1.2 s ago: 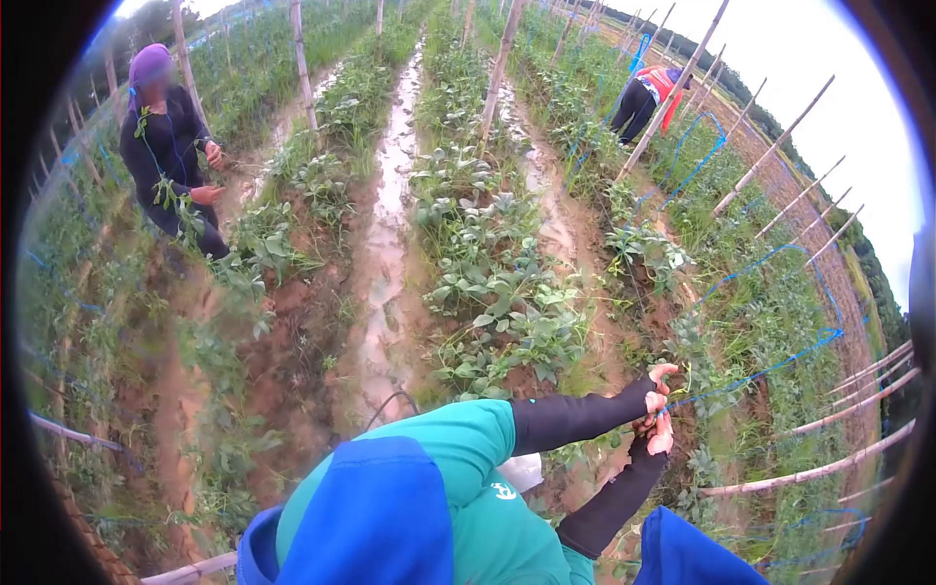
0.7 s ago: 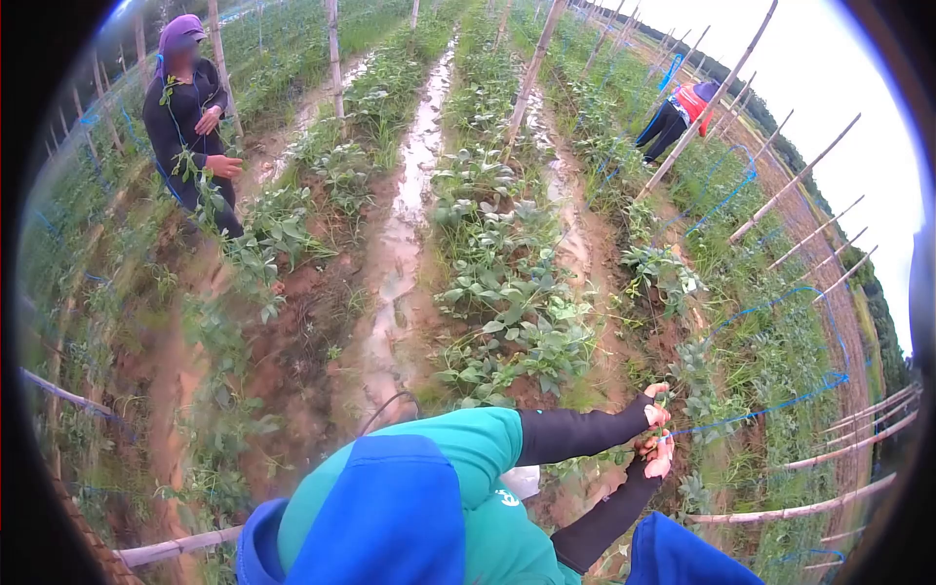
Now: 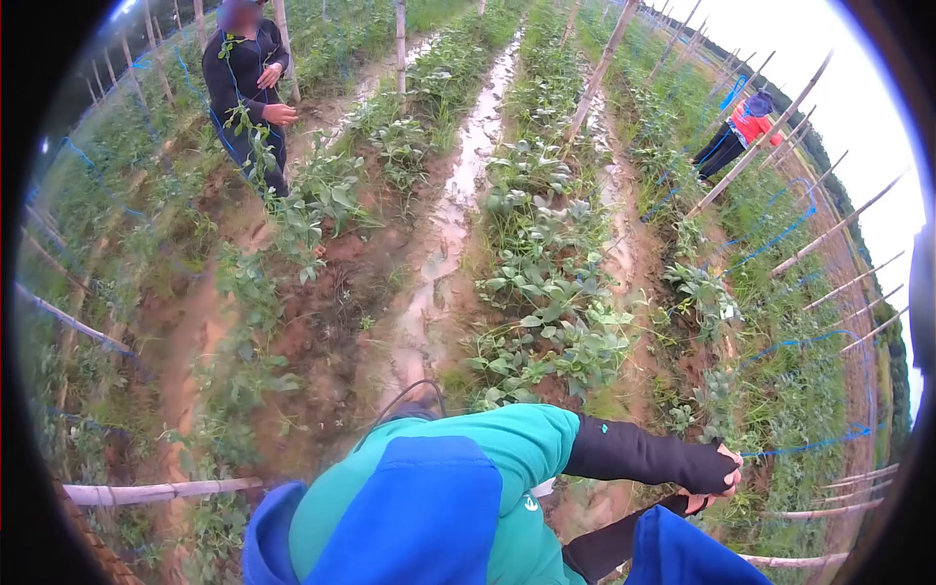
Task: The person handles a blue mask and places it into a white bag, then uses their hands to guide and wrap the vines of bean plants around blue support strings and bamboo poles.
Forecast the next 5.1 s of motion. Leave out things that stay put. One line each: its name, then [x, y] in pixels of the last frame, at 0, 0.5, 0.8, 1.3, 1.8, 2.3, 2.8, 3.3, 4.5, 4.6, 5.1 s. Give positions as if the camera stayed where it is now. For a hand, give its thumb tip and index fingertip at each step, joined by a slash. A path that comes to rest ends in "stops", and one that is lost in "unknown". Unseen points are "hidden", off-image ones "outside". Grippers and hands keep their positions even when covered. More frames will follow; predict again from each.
slender climbing bean vine: [727, 465] [722, 439] [726, 444] [562, 568] [579, 471] stops
leafy bean vine: hidden hidden hidden [555, 360] [555, 360] [555, 360] [555, 360] [546, 358] [573, 330] [574, 335] [596, 350]
left hand: [734, 470]/[732, 471] [717, 441]/[722, 427] [726, 448]/[730, 445] [595, 509]/[603, 510] [466, 352]/[467, 353] [485, 401]/[493, 399] [505, 348]/[508, 350] [495, 340]/[501, 333] [547, 394]/[562, 390] [547, 385]/[563, 379] [575, 308]/[580, 308]
right hand: [715, 462]/[723, 460] [712, 438]/[711, 434] [731, 469]/[733, 458] [536, 544]/[547, 536] [510, 380]/[511, 367] [452, 418]/[455, 416] [482, 419]/[483, 422] [499, 401]/[506, 404] [549, 375]/[556, 378] [551, 379]/[554, 380] [608, 372]/[608, 372]

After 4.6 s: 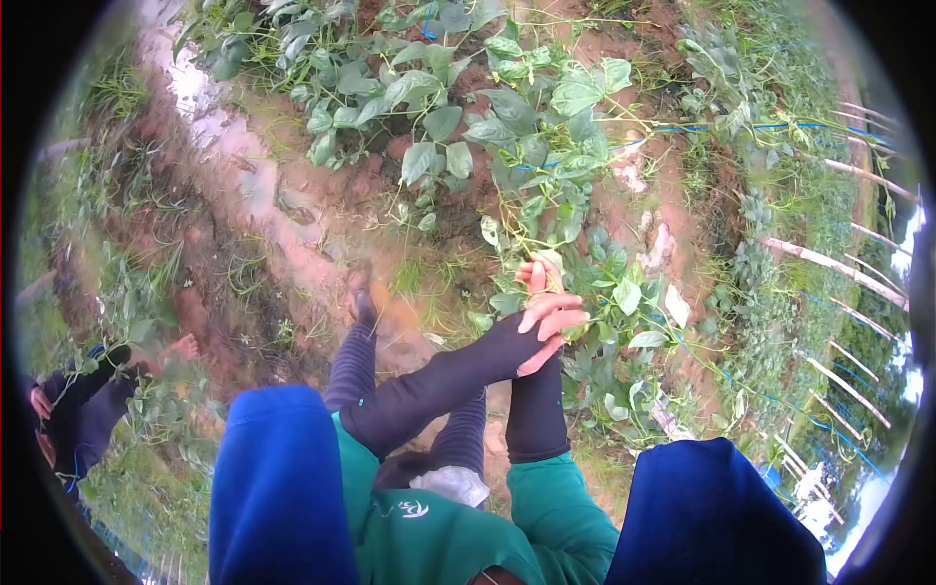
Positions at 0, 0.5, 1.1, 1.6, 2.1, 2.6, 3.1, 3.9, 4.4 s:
leafy bean vine: [534, 205] [574, 147] [587, 126] [579, 149] [546, 147] [573, 182] [578, 146] [578, 177] [560, 165]
left hand: [554, 331]/[577, 309] [485, 132]/[494, 120] [609, 130]/[621, 120] [592, 174]/[599, 159] [511, 169]/[511, 163] [563, 271]/[582, 268] [552, 169]/[560, 160] [589, 244]/[591, 227] [450, 136]/[442, 109]
right hand: [541, 265]/[543, 252] [613, 162]/[609, 154] [628, 157]/[624, 156] [632, 160]/[623, 161] [547, 206]/[561, 186] [550, 223]/[561, 209] [595, 173]/[586, 163] [597, 208]/[598, 189] [508, 267]/[504, 244]

